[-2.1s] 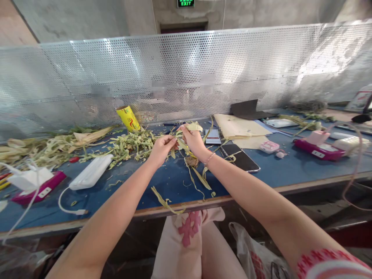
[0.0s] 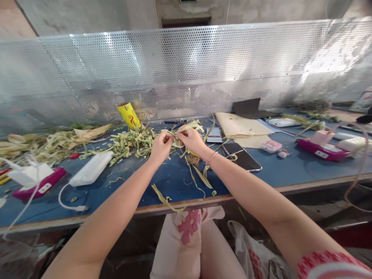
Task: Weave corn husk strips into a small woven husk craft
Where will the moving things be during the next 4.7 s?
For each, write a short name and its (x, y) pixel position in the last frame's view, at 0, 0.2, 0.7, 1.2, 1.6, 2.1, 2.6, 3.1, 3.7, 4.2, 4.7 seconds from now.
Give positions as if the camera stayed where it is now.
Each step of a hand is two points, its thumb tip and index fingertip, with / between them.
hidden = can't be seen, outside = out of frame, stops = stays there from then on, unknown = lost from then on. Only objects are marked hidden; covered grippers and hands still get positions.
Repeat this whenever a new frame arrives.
left hand: (174, 138)/(173, 140) (173, 139)/(173, 141) (176, 138)/(175, 140) (172, 133)/(175, 131) (164, 128)/(168, 135) (159, 129)/(165, 133) (167, 129)/(168, 135) (173, 137)/(174, 139) (173, 136)/(176, 137) (176, 137)/(173, 130) (179, 142)/(183, 140)
right hand: (176, 134)/(179, 140) (177, 133)/(179, 139) (175, 131)/(181, 138) (175, 131)/(175, 135) (173, 132)/(182, 141) (172, 132)/(179, 142) (176, 128)/(178, 133) stops

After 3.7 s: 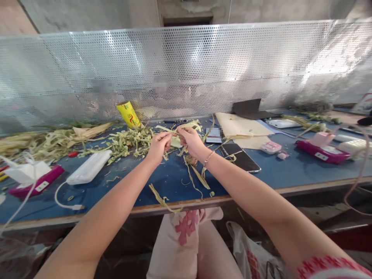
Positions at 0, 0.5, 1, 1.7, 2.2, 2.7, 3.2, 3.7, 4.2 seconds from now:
left hand: (171, 135)/(175, 137) (175, 136)/(172, 130) (178, 142)/(182, 140) (173, 138)/(171, 139) (171, 135)/(167, 139) (173, 139)/(175, 139) (172, 135)/(170, 140) (164, 133)/(161, 138) (169, 134)/(167, 138)
right hand: (176, 127)/(180, 133) (176, 128)/(179, 133) (176, 130)/(179, 135) (179, 131)/(181, 129) (174, 135)/(172, 135) (175, 130)/(176, 129) (176, 134)/(177, 133) (175, 143)/(167, 138) (172, 143)/(167, 143)

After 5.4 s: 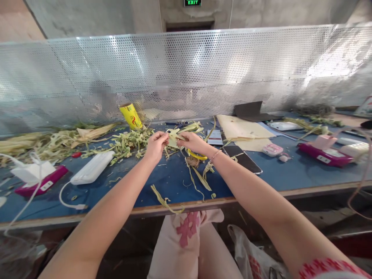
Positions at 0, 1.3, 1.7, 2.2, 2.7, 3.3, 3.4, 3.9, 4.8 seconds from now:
pale green woven corn husk strips: (173, 138) (179, 142) (175, 139) stops
left hand: (170, 134)/(166, 138) (180, 146)/(176, 147) (181, 146)/(179, 145) (178, 139)/(178, 141) (173, 135)/(173, 144) (177, 139)/(175, 149) (176, 139)/(174, 150) (175, 141)/(175, 146) (173, 140)/(173, 140)
right hand: (177, 142)/(178, 142) (179, 136)/(178, 135) (176, 137)/(179, 142) (178, 138)/(179, 141) (179, 134)/(182, 140) (181, 128)/(177, 130) (181, 128)/(176, 128) (175, 137)/(181, 144) (178, 138)/(180, 141)

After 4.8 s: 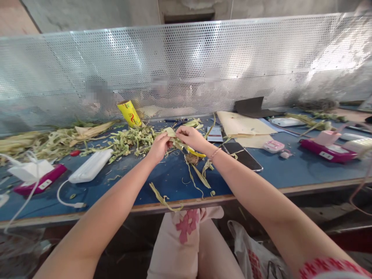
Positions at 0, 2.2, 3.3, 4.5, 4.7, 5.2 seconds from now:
right hand: (176, 135)/(178, 139) (179, 127)/(179, 135) (174, 132)/(173, 137) (187, 121)/(182, 130) (189, 120)/(185, 129) (193, 117)/(185, 125)

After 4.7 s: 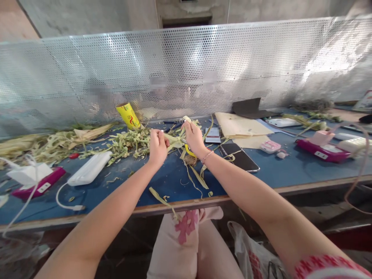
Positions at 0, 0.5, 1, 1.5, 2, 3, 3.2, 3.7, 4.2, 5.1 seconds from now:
pale green woven corn husk strips: (174, 138) (174, 137) (181, 140) (182, 137) (181, 135) (172, 134) (172, 134) (172, 135) stops
left hand: (163, 130)/(162, 135) (158, 127)/(158, 135) (182, 143)/(177, 143) (178, 143)/(180, 143) (175, 145)/(181, 141) (167, 133)/(173, 136) (166, 133)/(172, 136) (169, 134)/(172, 139) (169, 133)/(172, 141) (164, 130)/(165, 136)
right hand: (186, 121)/(183, 131) (190, 119)/(183, 127) (190, 121)/(183, 128) (191, 121)/(185, 128) (192, 118)/(187, 126) (174, 133)/(176, 138) stops

